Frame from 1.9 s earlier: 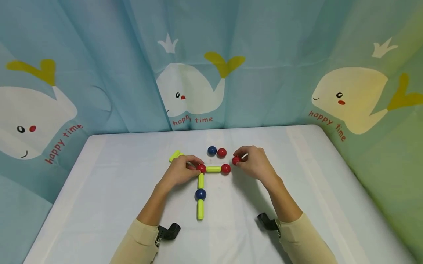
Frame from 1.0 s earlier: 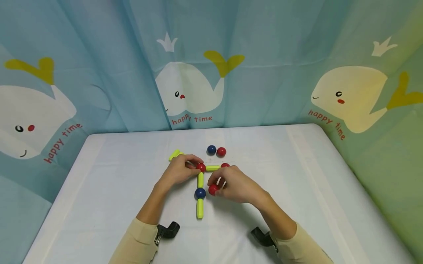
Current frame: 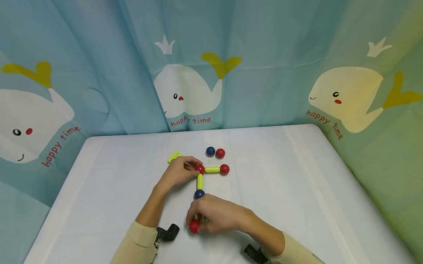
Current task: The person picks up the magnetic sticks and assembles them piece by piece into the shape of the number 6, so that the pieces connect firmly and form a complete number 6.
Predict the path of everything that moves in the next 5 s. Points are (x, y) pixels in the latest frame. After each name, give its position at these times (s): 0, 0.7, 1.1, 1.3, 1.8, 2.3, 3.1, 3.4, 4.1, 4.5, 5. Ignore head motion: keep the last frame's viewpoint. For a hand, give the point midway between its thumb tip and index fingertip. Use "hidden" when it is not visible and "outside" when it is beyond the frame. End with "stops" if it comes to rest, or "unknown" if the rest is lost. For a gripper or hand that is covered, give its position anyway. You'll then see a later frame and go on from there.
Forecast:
left hand: (209, 169) (209, 169) (209, 169) (209, 169) (209, 169) (209, 170) (209, 170) (207, 169) (190, 157) (192, 160) (193, 163)
right hand: (202, 227) (205, 228) (205, 227) (205, 227) (204, 223) (225, 176) (232, 169) stops

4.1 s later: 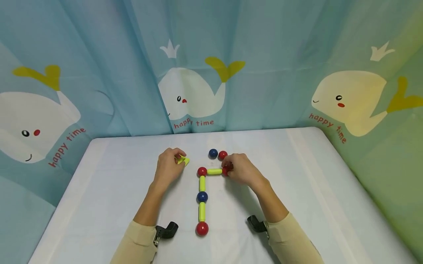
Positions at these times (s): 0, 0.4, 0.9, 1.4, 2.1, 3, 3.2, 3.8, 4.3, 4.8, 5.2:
lime green magnetic stick: (184, 159) (184, 163) (186, 166) (186, 167) (188, 170) (200, 177) (206, 182) (217, 193) (219, 197) stops
left hand: (193, 159) (195, 162) (195, 165) (196, 167) (198, 169) (212, 178) (218, 182) (230, 194) (231, 198) stops

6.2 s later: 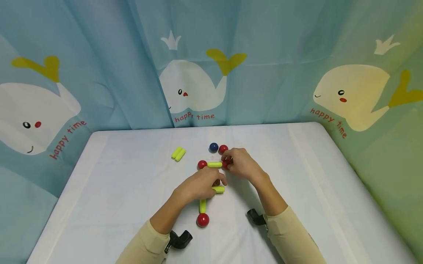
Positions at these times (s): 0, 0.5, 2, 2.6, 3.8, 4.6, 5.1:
lime green magnetic stick: (180, 155) (180, 155) (182, 153) (185, 157) (196, 170) (213, 195) (220, 211)
left hand: (229, 189) (220, 171) (191, 154) (192, 157) (208, 171) (223, 198) (228, 212)

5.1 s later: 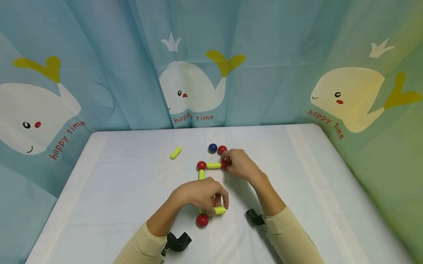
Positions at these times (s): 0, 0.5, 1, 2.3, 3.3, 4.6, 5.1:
lime green magnetic stick: (219, 210) (220, 215) (221, 217) (219, 220) stops
left hand: (227, 212) (229, 216) (229, 219) (229, 222) (212, 171) (212, 165) (212, 165)
right hand: (234, 165) (234, 165) (234, 165) (234, 165) (233, 165) (232, 163) (231, 148)

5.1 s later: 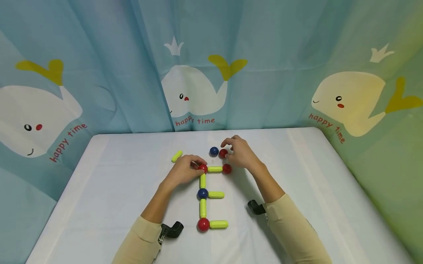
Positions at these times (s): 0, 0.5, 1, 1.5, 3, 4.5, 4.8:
red magnetic ball: (223, 153) (223, 154) (227, 153) (226, 166) (229, 193) hidden hidden
right hand: (232, 152) (231, 156) (233, 154) (232, 167) (234, 197) (230, 196) (230, 195)

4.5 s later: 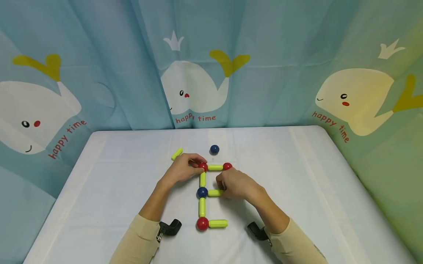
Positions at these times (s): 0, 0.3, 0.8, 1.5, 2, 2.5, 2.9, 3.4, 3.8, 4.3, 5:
lime green magnetic stick: (177, 154) (177, 154) (177, 154) (177, 154) (177, 154) (177, 154) (177, 154) (178, 152) (177, 154) (178, 156) (186, 162)
left hand: (213, 166) (213, 167) (213, 167) (213, 167) (213, 167) (213, 167) (212, 167) (190, 151) (188, 153) (187, 155) (195, 162)
right hand: (230, 195) (230, 194) (231, 182) (235, 166) stops

